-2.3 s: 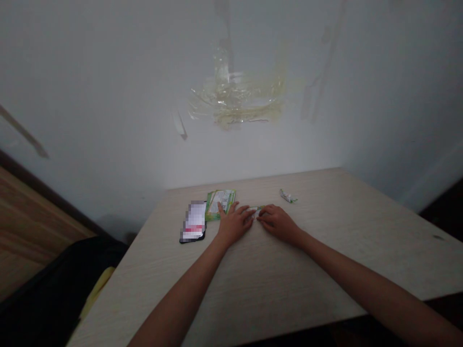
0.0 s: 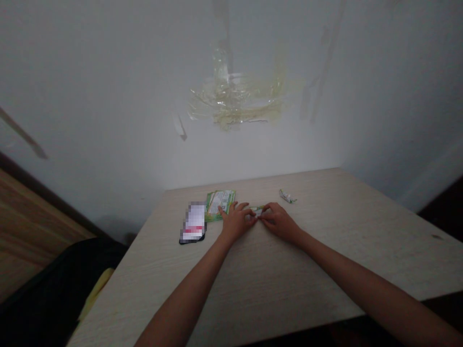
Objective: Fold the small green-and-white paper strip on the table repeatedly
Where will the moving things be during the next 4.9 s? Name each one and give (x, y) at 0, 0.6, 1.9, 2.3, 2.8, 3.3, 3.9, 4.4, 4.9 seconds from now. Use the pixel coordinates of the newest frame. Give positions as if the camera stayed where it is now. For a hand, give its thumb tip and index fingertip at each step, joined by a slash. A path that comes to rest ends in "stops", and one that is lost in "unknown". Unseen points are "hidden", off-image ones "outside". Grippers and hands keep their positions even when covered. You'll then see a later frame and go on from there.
right hand: (263, 220)/(259, 220) (264, 218)/(260, 217) (268, 211)/(265, 208) (266, 214)/(262, 213) (266, 217)/(261, 216) (263, 213)/(260, 210) (262, 208)/(258, 205) (262, 209)/(258, 208) (263, 213)/(261, 214)

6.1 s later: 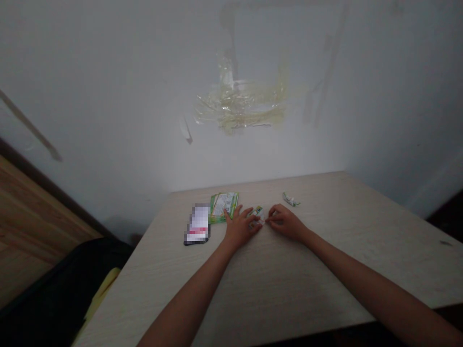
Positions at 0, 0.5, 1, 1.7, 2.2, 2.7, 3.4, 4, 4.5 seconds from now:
right hand: (271, 222)/(266, 223) (269, 221)/(266, 222) (266, 213)/(264, 213) (268, 210)/(262, 208) (268, 215)/(263, 216) (268, 222)/(266, 225) (268, 220)/(266, 222) (267, 213)/(264, 211) (266, 210)/(262, 207)

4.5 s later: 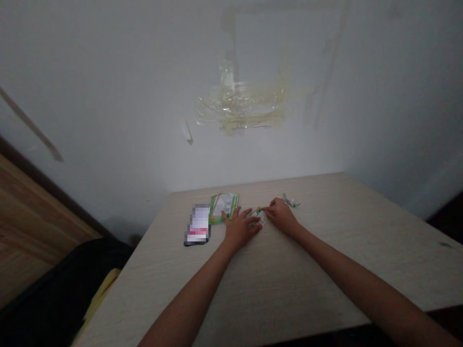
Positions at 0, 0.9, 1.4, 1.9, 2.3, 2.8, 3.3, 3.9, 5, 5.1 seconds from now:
right hand: (266, 211)/(262, 208) (267, 216)/(264, 218) (268, 221)/(264, 223) (269, 224)/(265, 227) (270, 224)/(266, 228) (268, 219)/(264, 222) (267, 220)/(260, 219) (267, 220)/(261, 220) (262, 223)/(262, 223) (262, 223)/(261, 223)

